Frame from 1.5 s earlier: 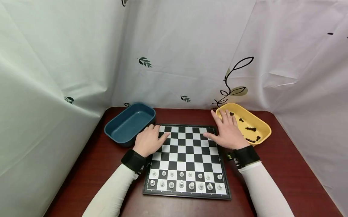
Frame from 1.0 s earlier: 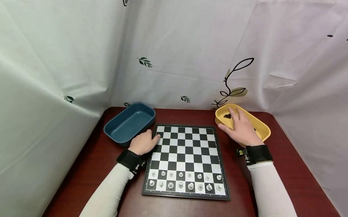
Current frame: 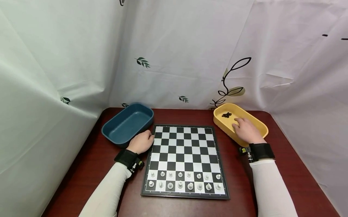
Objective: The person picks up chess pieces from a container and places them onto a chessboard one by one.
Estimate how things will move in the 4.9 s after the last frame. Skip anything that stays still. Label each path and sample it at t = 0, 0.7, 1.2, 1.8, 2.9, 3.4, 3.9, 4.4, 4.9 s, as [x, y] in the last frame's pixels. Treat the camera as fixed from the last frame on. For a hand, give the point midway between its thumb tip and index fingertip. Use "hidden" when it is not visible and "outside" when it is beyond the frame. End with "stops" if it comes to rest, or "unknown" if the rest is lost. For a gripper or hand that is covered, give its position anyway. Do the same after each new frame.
black chess rook: hidden hidden hidden hidden hidden [231, 126] [221, 126] hidden hidden
right hand: [236, 122] [241, 130] [235, 134] [237, 136] [234, 129] [233, 123] [222, 123] [198, 128] [184, 131]

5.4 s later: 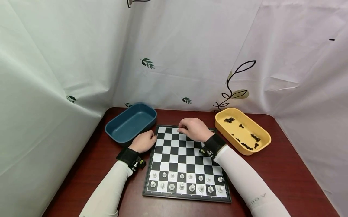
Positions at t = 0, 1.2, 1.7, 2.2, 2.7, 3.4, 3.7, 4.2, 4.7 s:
right hand: [179, 131] [163, 129] [160, 129] [160, 129] [166, 128] [195, 120] [209, 119] [231, 116] [244, 116]

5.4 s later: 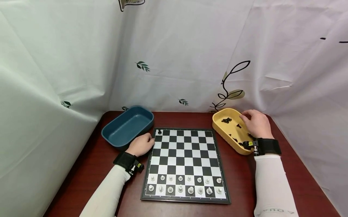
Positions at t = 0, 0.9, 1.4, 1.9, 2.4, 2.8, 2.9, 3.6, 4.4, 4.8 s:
right hand: [244, 116] [238, 127] [241, 135] [241, 136] [240, 127] [238, 121] [238, 120] [229, 118] [201, 126] [188, 127]

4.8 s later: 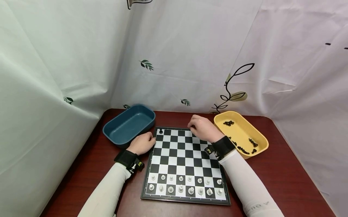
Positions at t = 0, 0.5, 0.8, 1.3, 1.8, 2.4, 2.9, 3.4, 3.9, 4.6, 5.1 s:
right hand: [190, 128] [180, 132] [175, 134] [165, 136] [160, 137] [158, 138] [158, 138] [158, 139] [165, 137] [185, 127] [203, 123]

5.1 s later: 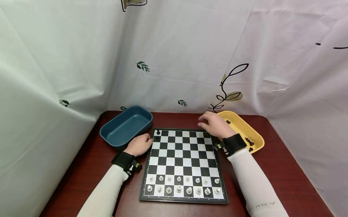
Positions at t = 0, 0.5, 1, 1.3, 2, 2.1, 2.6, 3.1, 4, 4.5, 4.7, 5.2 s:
black chess pawn: [227, 137] [227, 137] [227, 137] [227, 137] [227, 137] [227, 137] [227, 137] [227, 137] [226, 136] [228, 130] [229, 127] hidden
right hand: [200, 123] [217, 122] [227, 123] [231, 124] [230, 131] [229, 134] [226, 137] [226, 138] [228, 137] [228, 133] [229, 130] [224, 121]

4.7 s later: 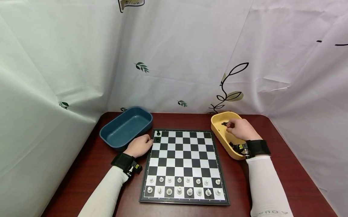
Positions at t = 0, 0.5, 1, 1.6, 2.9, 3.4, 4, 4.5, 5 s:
black chess pawn: [229, 127] hidden hidden hidden [166, 137] stops
right hand: [230, 130] [225, 121] [208, 122] [186, 130] [164, 139] [162, 139] [162, 140] [165, 138] [176, 133]

